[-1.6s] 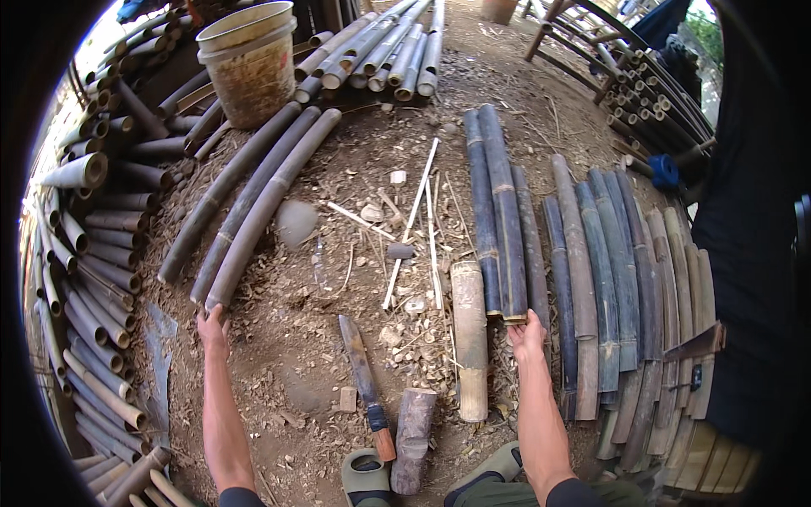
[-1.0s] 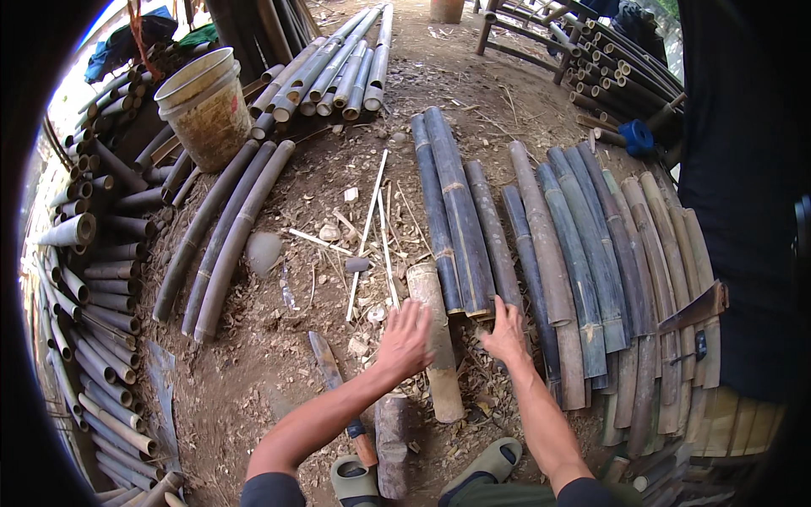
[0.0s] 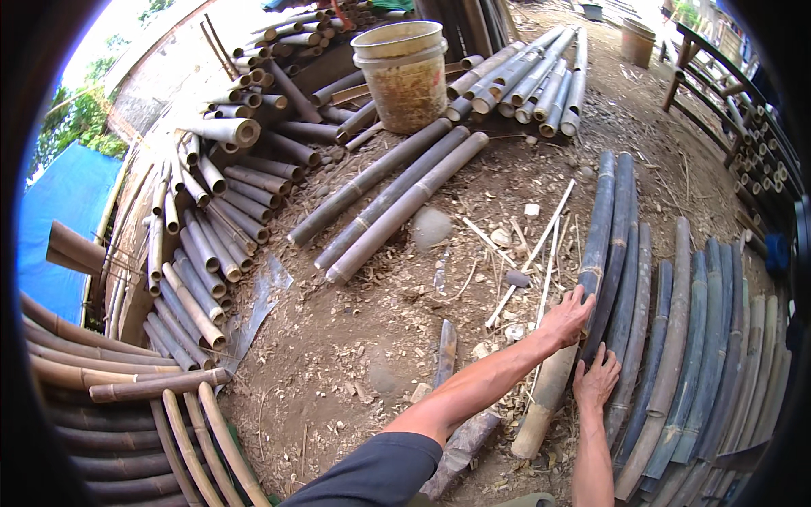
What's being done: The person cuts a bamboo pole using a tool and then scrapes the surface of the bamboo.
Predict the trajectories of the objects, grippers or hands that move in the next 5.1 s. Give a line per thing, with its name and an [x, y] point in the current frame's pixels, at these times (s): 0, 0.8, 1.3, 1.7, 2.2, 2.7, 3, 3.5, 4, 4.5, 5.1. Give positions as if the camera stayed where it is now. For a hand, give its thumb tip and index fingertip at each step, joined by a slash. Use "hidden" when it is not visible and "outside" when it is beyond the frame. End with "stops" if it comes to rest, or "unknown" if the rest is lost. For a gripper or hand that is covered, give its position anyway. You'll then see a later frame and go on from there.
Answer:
dark blue bamboo pole: [599, 231] [557, 216] [483, 197] [421, 202] [419, 209] stops
grey-brown bamboo pole: [367, 180] [367, 180] [367, 180] [367, 180] [367, 180] [388, 169] [470, 192] [620, 267] [618, 298] stops
blackish bamboo pole: [618, 253] [606, 258] [604, 269] stops
brown speckled bamboo pole: [636, 330] [636, 330] [636, 330] [636, 330] [636, 330] [636, 330] [636, 330] [654, 342] [579, 327] [368, 389] [336, 394]
short wooden log block: [461, 452] [461, 452] [461, 452] [461, 452] [461, 452] [461, 452] [461, 452] [461, 452] [461, 452] [462, 433] [467, 416]
left hand: [575, 334]/[591, 297] [512, 319]/[513, 276] [427, 295]/[416, 263] [378, 273]/[353, 247] [298, 242]/[281, 232] [312, 231]/[314, 226] [448, 319]/[447, 313] [606, 370]/[586, 362] [630, 287]/[603, 264] [337, 389]/[359, 358] [306, 392]/[324, 369]
right hand: [583, 363]/[605, 346] [579, 364]/[592, 360] [582, 366]/[591, 362] [586, 365]/[593, 360] [581, 366]/[589, 361] [584, 364]/[596, 362] [599, 367]/[615, 363] [588, 428]/[618, 419] [483, 455]/[522, 423] [448, 461]/[481, 438] [457, 436]/[494, 428]

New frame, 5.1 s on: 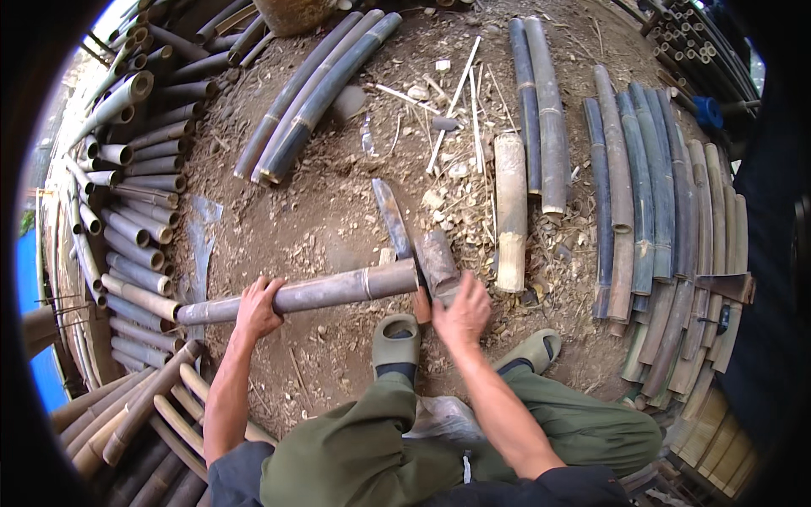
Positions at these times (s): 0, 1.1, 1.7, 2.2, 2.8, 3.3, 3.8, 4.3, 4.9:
brown speckled bamboo pole: [304, 295] [334, 291] [348, 289] [349, 292] [348, 293] [349, 292] [349, 290] stops
short wooden log block: [440, 270] [451, 304] stops
machete with orange handle: [402, 246] [499, 250] [458, 297] [454, 304] [455, 287] [461, 285] [467, 299] [449, 294] [467, 310]
left hand: [275, 316]/[282, 281] [308, 296]/[325, 271] [361, 313]/[366, 294] [360, 314]/[366, 293] [358, 312]/[367, 286] [365, 307]/[372, 284] [364, 306]/[372, 281] [350, 306]/[370, 283] [357, 304]/[373, 285]
right hand: [437, 297]/[471, 275] [517, 310]/[526, 286] [482, 339]/[492, 324] [479, 339]/[488, 326] [478, 334]/[487, 317] [480, 337]/[490, 320] [484, 330]/[495, 323] [472, 339]/[482, 321] [481, 339]/[491, 331]

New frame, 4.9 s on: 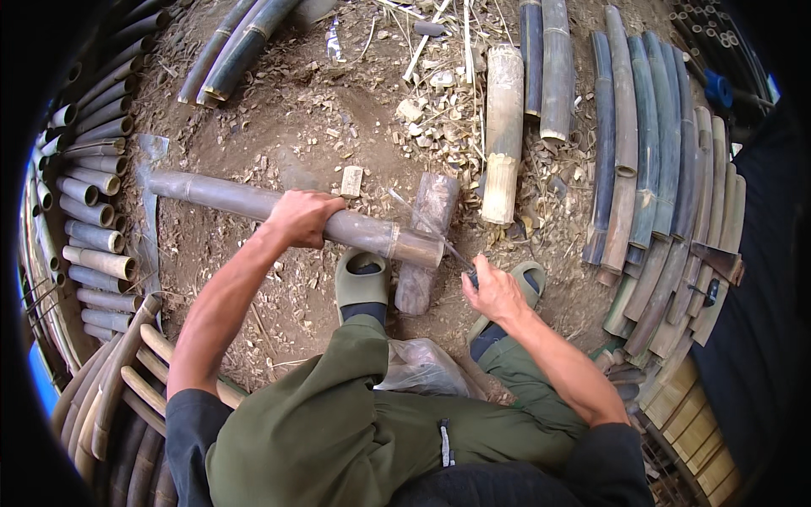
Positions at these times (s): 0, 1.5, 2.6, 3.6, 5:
machete with orange handle: [449, 246] [456, 253] [453, 241] [451, 231] [469, 187]
left hand: [316, 235]/[334, 213] [326, 230]/[337, 209] [316, 216]/[329, 197] [317, 224]/[330, 194] [321, 211]/[329, 191]
right hand: [461, 279]/[473, 269] [460, 277]/[474, 263] [457, 275]/[470, 262] [465, 271]/[476, 262] [458, 269]/[470, 249]

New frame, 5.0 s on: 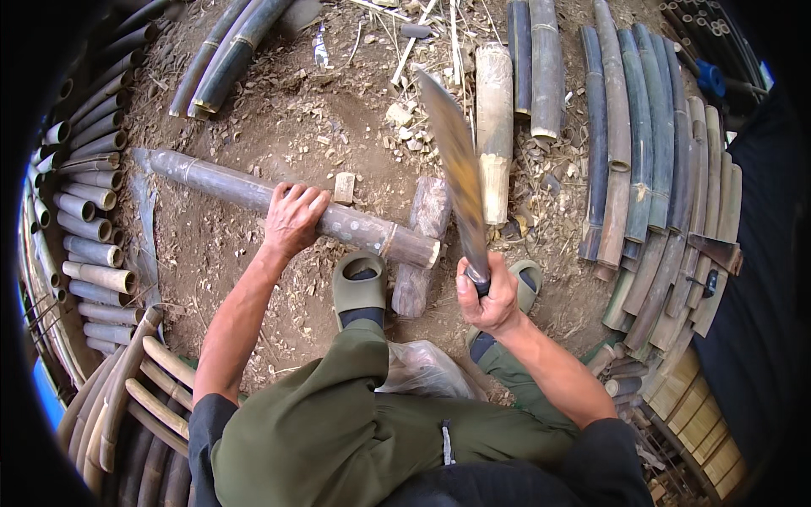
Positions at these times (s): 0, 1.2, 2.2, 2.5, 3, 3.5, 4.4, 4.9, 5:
brown speckled bamboo pole: [297, 209] [297, 206] [300, 207] [296, 207] [328, 92] [290, 209] [299, 208] stops
machete with orange handle: [464, 190] [439, 235] [456, 250] [449, 192] [576, 181] [476, 229] [438, 235] [459, 191] [446, 250]
left hand: [317, 216]/[324, 197] [315, 219]/[321, 200] [321, 209]/[327, 194] [320, 211]/[325, 199] [284, 141]/[284, 80] [195, 157]/[204, 164] [340, 243]/[347, 216] stops
right hand: [454, 273]/[466, 252] [459, 276]/[472, 268] [457, 277]/[470, 266] [456, 277]/[470, 261] [549, 220]/[545, 224] [482, 283]/[490, 281] [456, 283]/[470, 266] stops

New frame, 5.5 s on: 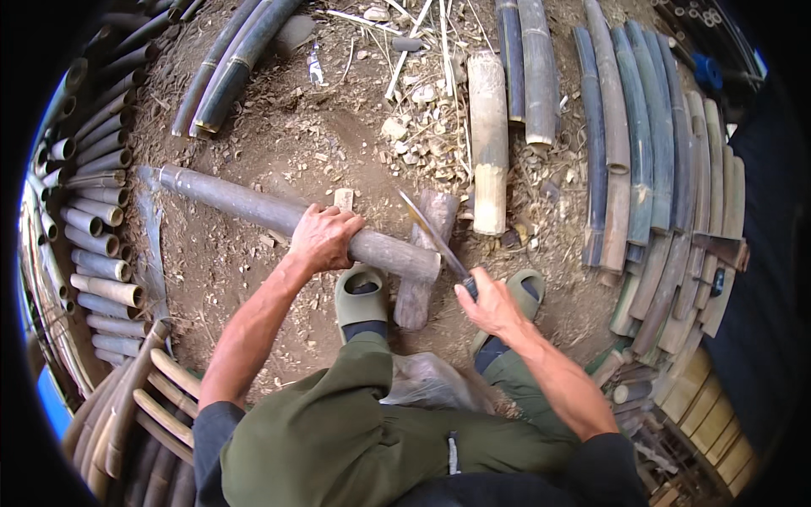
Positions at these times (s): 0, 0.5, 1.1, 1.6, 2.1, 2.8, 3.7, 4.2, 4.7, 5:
machete with orange handle: [440, 245] [438, 199] [438, 244] [450, 258] [444, 253] [448, 264] [435, 236] [436, 236] [427, 226] [435, 235]
left hand: [344, 255]/[355, 223] [350, 242]/[355, 219] [345, 242]/[353, 213] [337, 252]/[342, 224] [341, 249]/[344, 224] [343, 235]/[351, 217] [344, 238]/[351, 210] [339, 250]/[342, 224] [338, 250]/[346, 219] [343, 244]/[350, 215]
right hand: [457, 281]/[468, 270] [454, 290]/[467, 270] [461, 286]/[474, 277] [458, 298]/[473, 281] [463, 298]/[478, 288] [450, 286]/[467, 271] [454, 280]/[468, 271] [449, 277]/[466, 269] stops

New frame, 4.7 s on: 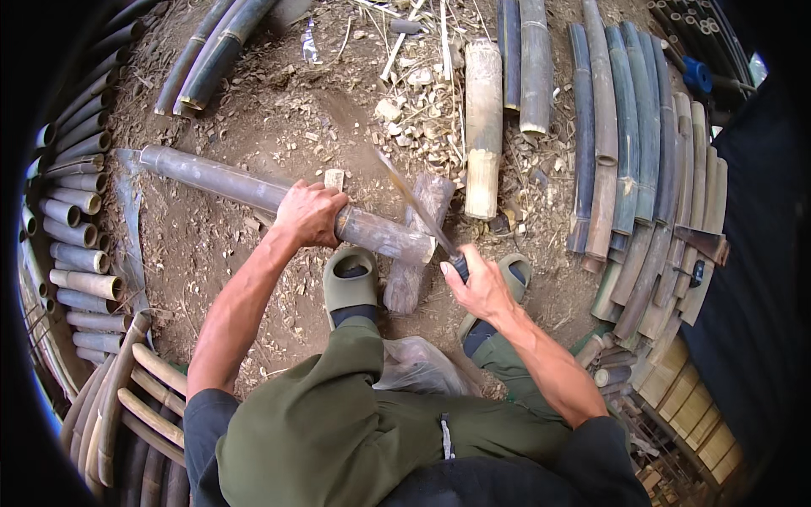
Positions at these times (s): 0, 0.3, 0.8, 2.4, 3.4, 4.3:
machete with orange handle: [424, 215] [431, 224] [429, 213] [439, 234] [436, 216] [481, 184]
left hand: [330, 237]/[339, 206] [335, 231]/[344, 201] [338, 220]/[344, 201] [331, 218]/[337, 192] [330, 237]/[336, 203] [345, 252]/[356, 198]
right hand: [445, 262]/[459, 253] [447, 266]/[461, 255] [448, 265]/[462, 255] [456, 272]/[468, 259] [454, 271]/[466, 257] [485, 254]/[491, 250]

